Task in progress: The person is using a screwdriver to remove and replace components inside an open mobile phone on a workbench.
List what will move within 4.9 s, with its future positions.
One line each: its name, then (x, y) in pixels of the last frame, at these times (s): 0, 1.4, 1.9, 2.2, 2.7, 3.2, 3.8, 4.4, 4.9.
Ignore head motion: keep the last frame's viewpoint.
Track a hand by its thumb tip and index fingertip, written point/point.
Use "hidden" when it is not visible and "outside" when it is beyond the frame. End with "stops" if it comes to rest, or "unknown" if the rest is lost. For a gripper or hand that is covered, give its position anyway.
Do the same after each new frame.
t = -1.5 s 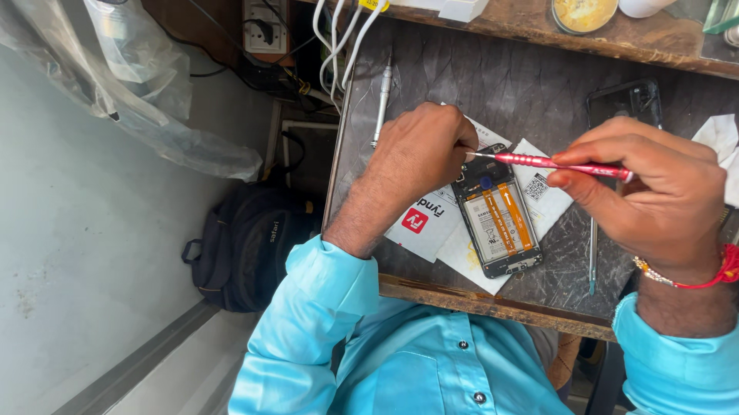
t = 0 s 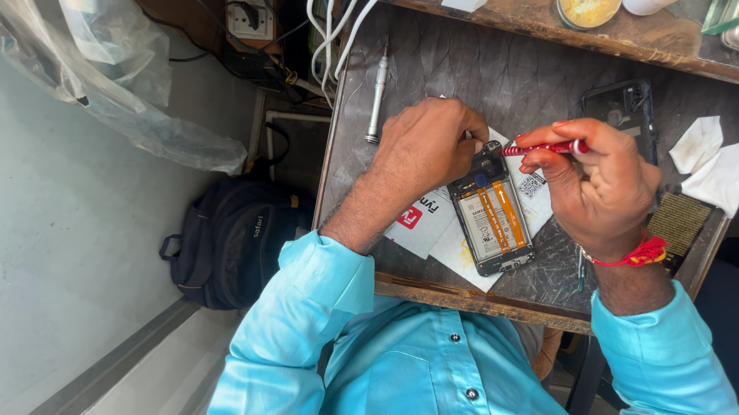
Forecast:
red precision screwdriver: (540, 149) (532, 136) (498, 144) (486, 145) (493, 144) (485, 146) (494, 144) (502, 137) (692, 259)
right hand: (536, 150)/(565, 123) (506, 139)/(549, 125) (499, 154)/(529, 136) (491, 157)/(533, 135) (493, 155)/(528, 139) (492, 151)/(540, 137) (509, 139)/(519, 130) (510, 142)/(524, 133) (683, 261)/(692, 254)

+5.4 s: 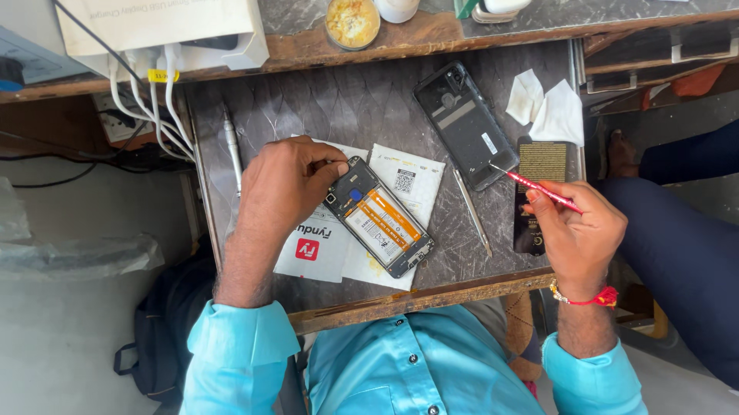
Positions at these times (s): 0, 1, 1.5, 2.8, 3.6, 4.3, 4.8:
red precision screwdriver: (539, 189) (385, 182) (380, 182) (386, 183) (385, 181) (381, 183) (409, 130)
left hand: (342, 168)/(339, 157) (327, 175)/(338, 165) stops
right hand: (533, 193)/(538, 183) (384, 180)/(386, 171) (381, 184)/(388, 179) (385, 187)/(393, 178) (385, 185)/(392, 177) (382, 185)/(387, 176) (390, 137)/(406, 126)

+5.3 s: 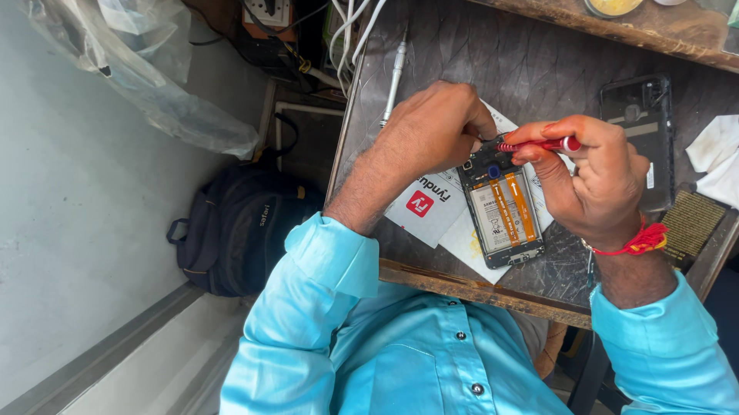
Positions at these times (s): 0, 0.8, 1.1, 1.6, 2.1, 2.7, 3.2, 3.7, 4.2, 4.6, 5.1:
red precision screwdriver: (537, 145) (531, 145) (526, 145) (497, 138) (492, 141) (492, 141) (527, 137) (707, 265) (663, 249) (660, 249) (674, 250)
left hand: (463, 138)/(482, 134) (464, 138)/(485, 134) (467, 135)/(484, 132) (468, 137)/(479, 130) (467, 132)/(479, 128) (465, 133)/(478, 129) (463, 135)/(479, 132) (493, 145)/(501, 124) stops
right hand: (528, 146)/(559, 127) (517, 141)/(546, 123) (504, 151)/(536, 138) (497, 152)/(528, 130) (510, 141)/(520, 128) (493, 153)/(535, 135) (534, 144)/(548, 137) (697, 269)/(710, 258) (658, 251)/(670, 249) (655, 250)/(671, 248) (669, 251)/(682, 246)

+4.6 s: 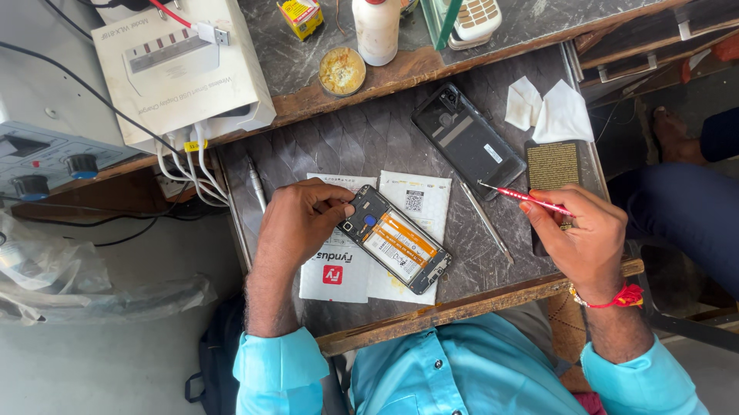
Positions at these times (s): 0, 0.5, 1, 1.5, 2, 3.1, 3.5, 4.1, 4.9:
red precision screwdriver: (529, 199) (541, 192) (542, 192) (546, 195) (549, 200) (544, 223) (529, 241) (533, 257) (517, 289)
left hand: (351, 211)/(348, 191) (349, 211)/(348, 192) (347, 211)/(346, 193) (345, 211)/(344, 193) (460, 217)/(456, 195) (500, 233)/(501, 203) (478, 248)/(487, 232) (456, 255)/(468, 247) (444, 275)/(454, 265)
right hand: (526, 202)/(536, 193) (538, 196)/(545, 186) (538, 197)/(543, 187) (540, 199)/(545, 187) (557, 200)/(550, 197) (556, 225)/(545, 222) (544, 239)/(532, 237) (528, 265)/(542, 246) (516, 286)/(515, 289)

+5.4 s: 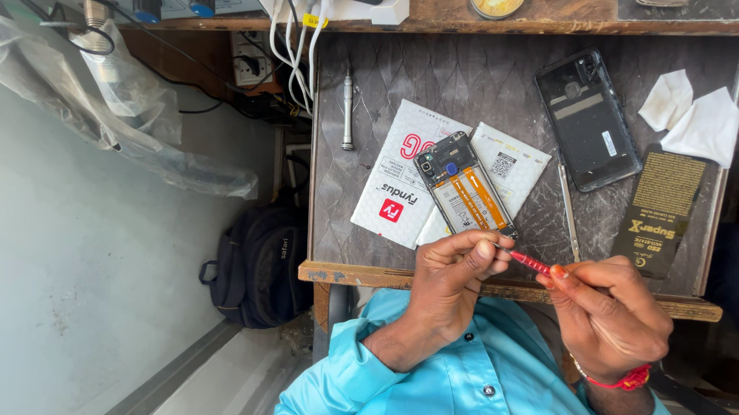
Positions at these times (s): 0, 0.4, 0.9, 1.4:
red precision screwdriver: (545, 270) (544, 262) (544, 252) (543, 253)

